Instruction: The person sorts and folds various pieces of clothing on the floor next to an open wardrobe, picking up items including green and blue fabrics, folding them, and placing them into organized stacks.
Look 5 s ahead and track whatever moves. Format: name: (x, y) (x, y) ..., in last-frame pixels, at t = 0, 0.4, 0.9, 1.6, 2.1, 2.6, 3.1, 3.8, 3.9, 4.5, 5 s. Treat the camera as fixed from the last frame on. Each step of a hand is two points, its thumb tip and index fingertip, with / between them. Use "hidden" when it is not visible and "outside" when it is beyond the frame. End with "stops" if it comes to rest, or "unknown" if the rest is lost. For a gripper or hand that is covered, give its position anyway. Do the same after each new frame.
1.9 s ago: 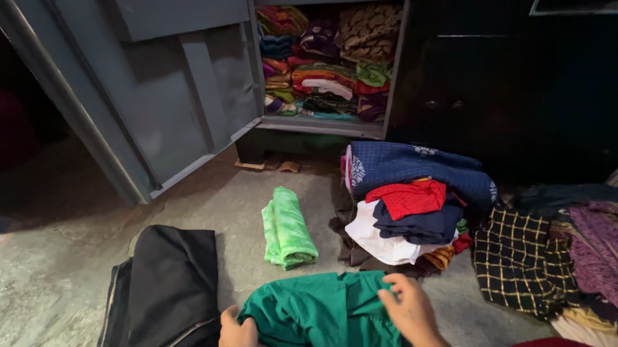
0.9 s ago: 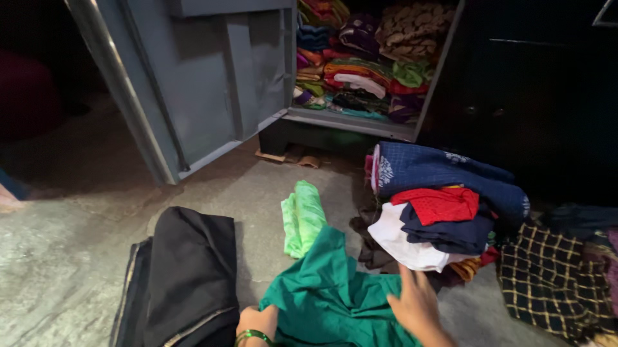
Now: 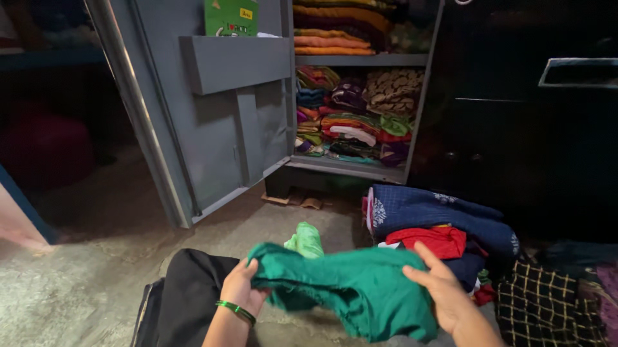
teal green blouse: (343, 286) (341, 329) (342, 336) (345, 333) stops
left hand: (254, 260)/(263, 251) (268, 333)/(260, 328) outside outside outside outside outside outside outside outside outside
right hand: (406, 272)/(411, 253) (414, 329)/(418, 315) outside outside outside outside outside outside outside outside outside

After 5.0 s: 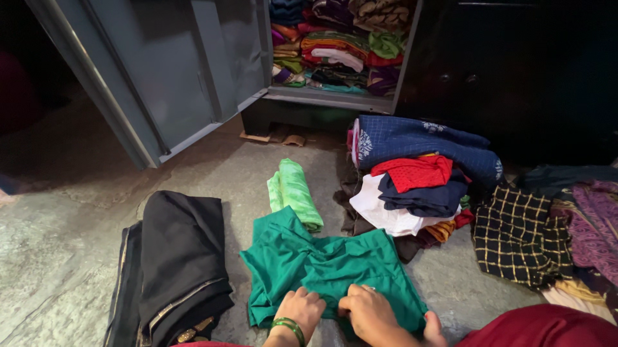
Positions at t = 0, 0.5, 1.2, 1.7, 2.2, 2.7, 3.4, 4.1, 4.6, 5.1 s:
teal green blouse: (328, 269) (330, 270) (330, 268) (328, 276) (322, 273) (261, 243) (330, 268) (327, 269) (336, 273) (336, 272)
left hand: (314, 314)/(318, 313) (309, 317)/(308, 317) (320, 319)/(323, 313) (268, 289)/(249, 283) (274, 302)/(254, 296) (236, 182)/(233, 176) (298, 298)/(295, 277) (271, 295)/(258, 271) (289, 291)/(290, 277) (329, 320)/(331, 308)
right hand: (348, 312)/(344, 313) (351, 322)/(349, 316) (348, 318)/(353, 311) (393, 278)/(399, 256) (383, 269)/(389, 259) (377, 281)/(376, 265) (395, 280)/(404, 250) (377, 259)/(377, 255) (414, 254)/(415, 244) (363, 315)/(368, 304)

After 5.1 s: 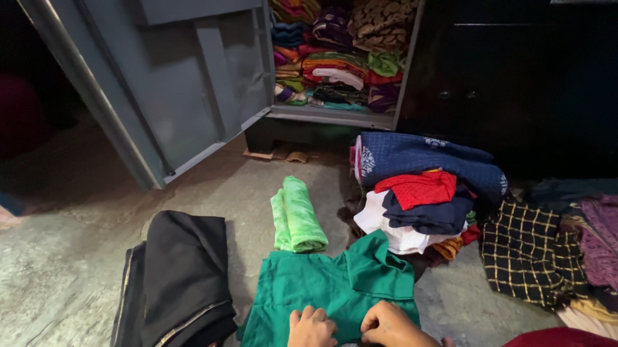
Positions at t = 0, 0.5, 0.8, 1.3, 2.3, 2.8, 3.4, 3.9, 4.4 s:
left hand: (330, 345)/(331, 331) (330, 333)/(328, 329) (331, 333)/(328, 327) (339, 323)/(336, 324) (325, 341)/(322, 343) (327, 337)/(324, 338) (360, 338)/(363, 328) (349, 333)/(350, 317) (353, 325)/(346, 316)
right hand: (365, 339)/(369, 328) (364, 327)/(362, 319) (360, 331)/(359, 319) (362, 328)/(357, 319) (371, 341)/(387, 330) (409, 314)/(398, 311) (394, 286)/(392, 265) (387, 276)/(418, 261) (376, 282)/(398, 256)

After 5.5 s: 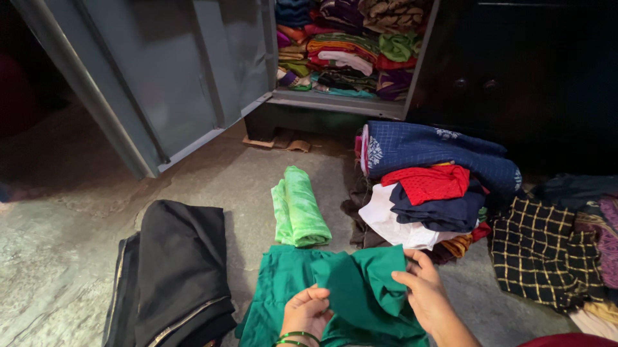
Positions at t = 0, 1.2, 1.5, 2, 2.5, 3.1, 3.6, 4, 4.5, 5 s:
teal green blouse: (340, 294) (327, 297) (317, 291) (314, 287) (319, 287) (318, 286) (289, 253) (283, 200) (290, 203) (284, 199)
left hand: (326, 298)/(325, 288) (356, 309)/(361, 297) (281, 274)/(308, 277) (281, 299)/(256, 290) (324, 305)/(313, 275) (314, 299)/(297, 273) (252, 284)/(255, 279) (264, 273)/(265, 270) (276, 267)/(273, 264) (315, 282)/(303, 263)
right hand: (394, 272)/(398, 251) (389, 293)/(383, 275) (327, 288)/(323, 261) (315, 343)/(313, 312) (331, 324)/(332, 285) (343, 313)/(353, 299) (304, 249)/(304, 229) (307, 186)/(320, 172) (310, 223)/(328, 215) (312, 264)/(323, 231)

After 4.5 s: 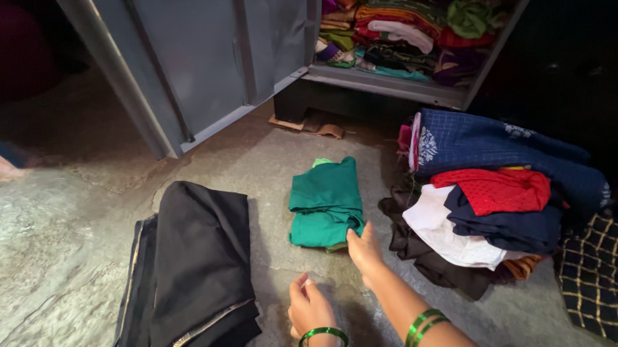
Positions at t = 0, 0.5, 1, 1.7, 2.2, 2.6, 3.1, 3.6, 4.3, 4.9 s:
navy blue blouse: (506, 225) (506, 225) (506, 225) (495, 244) (364, 314) (364, 317) (385, 289) (400, 302) (387, 307) (376, 303)
left hand: (309, 281)/(304, 276) (355, 306)/(341, 280) (375, 320)/(353, 297) (334, 302)/(332, 292) (323, 313)/(319, 310) (317, 317)/(316, 325) outside/(372, 322) outside/(377, 305) (325, 325)/(319, 329) (310, 330)/(305, 336)
right hand: (350, 229)/(369, 221) (350, 280)/(366, 242) (515, 273)/(517, 242) (521, 293)/(516, 283) outside (430, 335)/(446, 339) (467, 301)/(466, 289) (456, 327)/(439, 294) (478, 329)/(474, 297) (441, 343)/(439, 300)

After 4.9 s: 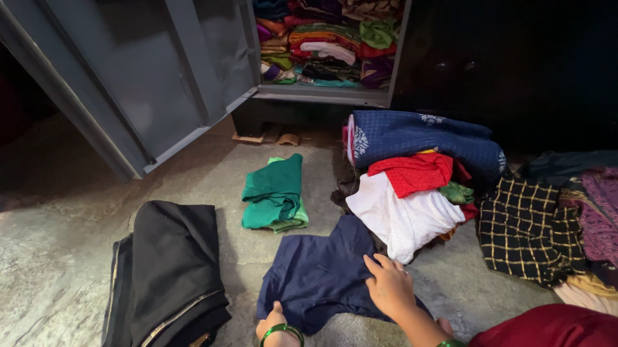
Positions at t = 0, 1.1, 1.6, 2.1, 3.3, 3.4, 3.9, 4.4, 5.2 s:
navy blue blouse: (333, 275) (348, 268) (346, 266) (347, 263) (351, 265) (351, 265) (348, 266) (352, 272) (351, 274)
left hand: (277, 303)/(274, 309) (325, 311)/(320, 294) (318, 300)/(318, 295) (331, 302)/(322, 283) (327, 293)/(321, 290) (331, 303)/(321, 292) (314, 296)/(311, 294) (318, 316)/(322, 312) (274, 293)/(265, 294)
right hand: (368, 287)/(366, 256) (351, 312)/(351, 292) (350, 288)/(353, 286) (357, 273)/(352, 272) (347, 292)/(348, 281) (347, 292)/(348, 282) (356, 281)/(355, 276) (399, 288)/(379, 295) (427, 282)/(435, 263)

